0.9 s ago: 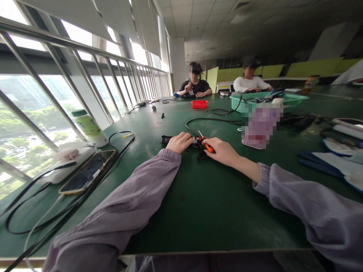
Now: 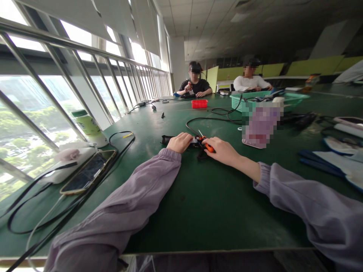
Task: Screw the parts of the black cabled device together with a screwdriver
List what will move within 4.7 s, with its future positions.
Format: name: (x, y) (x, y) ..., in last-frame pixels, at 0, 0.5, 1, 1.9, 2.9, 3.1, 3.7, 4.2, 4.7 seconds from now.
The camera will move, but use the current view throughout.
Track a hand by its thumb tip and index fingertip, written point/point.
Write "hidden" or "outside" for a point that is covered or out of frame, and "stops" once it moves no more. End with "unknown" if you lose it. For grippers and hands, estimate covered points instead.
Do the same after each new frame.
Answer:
orange and black screwdriver: (207, 145) (207, 145) (207, 145) (206, 145) (211, 139) (218, 134) (219, 138) stops
left hand: (191, 139)/(191, 141) (189, 141)/(192, 141) (187, 151)/(191, 148) (195, 140)/(197, 140) (196, 143)/(196, 145) (194, 144)/(192, 134) (193, 146)/(189, 135) stops
right hand: (206, 151)/(203, 145) (206, 151)/(202, 145) (206, 151)/(202, 145) (206, 151)/(202, 146) (209, 144)/(206, 137) (217, 135)/(216, 134) (220, 134)/(220, 138) (220, 133)/(218, 136) (223, 133)/(227, 126)

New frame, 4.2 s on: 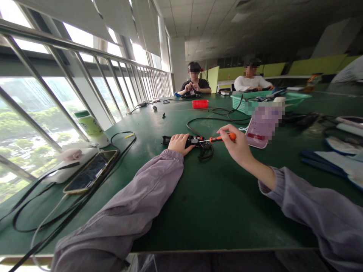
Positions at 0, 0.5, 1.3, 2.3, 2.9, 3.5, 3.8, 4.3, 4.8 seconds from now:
left hand: (194, 146)/(190, 136) (195, 146)/(191, 137) (195, 146)/(191, 137) (194, 146)/(190, 137) (194, 146)/(191, 137) (193, 146)/(194, 141) stops
right hand: (221, 133)/(219, 136) (224, 133)/(228, 126) (222, 136)/(226, 125) (225, 133)/(226, 127) (223, 135)/(228, 123) (221, 137)/(224, 128) (220, 137)/(223, 129) (219, 139)/(221, 132) (218, 140)/(220, 132)

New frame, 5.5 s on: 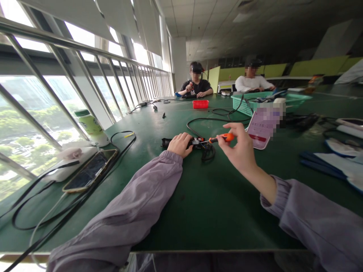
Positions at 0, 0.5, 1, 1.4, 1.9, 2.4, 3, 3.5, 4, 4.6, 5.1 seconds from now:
left hand: (191, 146)/(192, 141) (181, 152)/(179, 139) (181, 152)/(173, 141) (183, 154)/(175, 145) stops
right hand: (219, 138)/(223, 129) (224, 139)/(227, 131) (226, 137)/(227, 133) (228, 138)/(230, 124) (227, 138)/(231, 125) (227, 139)/(230, 132) (226, 140)/(230, 129) (227, 140)/(231, 127) (224, 141)/(227, 132) (225, 141)/(226, 134) (227, 141)/(230, 126)

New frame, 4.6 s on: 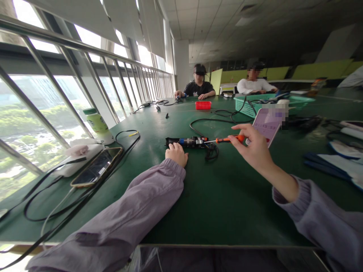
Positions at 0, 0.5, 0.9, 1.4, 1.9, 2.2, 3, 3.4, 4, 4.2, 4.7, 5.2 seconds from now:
right hand: (230, 138)/(231, 132) (232, 138)/(235, 124) (231, 138)/(235, 123) (230, 139)/(232, 127) (228, 140)/(229, 136) (228, 139)/(230, 132) (227, 140)/(228, 136) (228, 140)/(228, 136) (228, 141)/(231, 127) (226, 140)/(228, 137) (228, 140)/(229, 136) (229, 141)/(232, 127)

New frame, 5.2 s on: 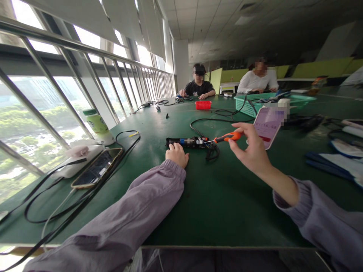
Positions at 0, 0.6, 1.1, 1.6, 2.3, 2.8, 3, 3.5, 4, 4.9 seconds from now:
right hand: (231, 141)/(233, 127) (228, 141)/(229, 133) (228, 142)/(231, 127) (228, 142)/(230, 130) (230, 141)/(231, 128) (228, 139)/(229, 135) (230, 139)/(232, 128) (228, 139)/(229, 134) (228, 139)/(230, 132) (227, 140)/(228, 135)

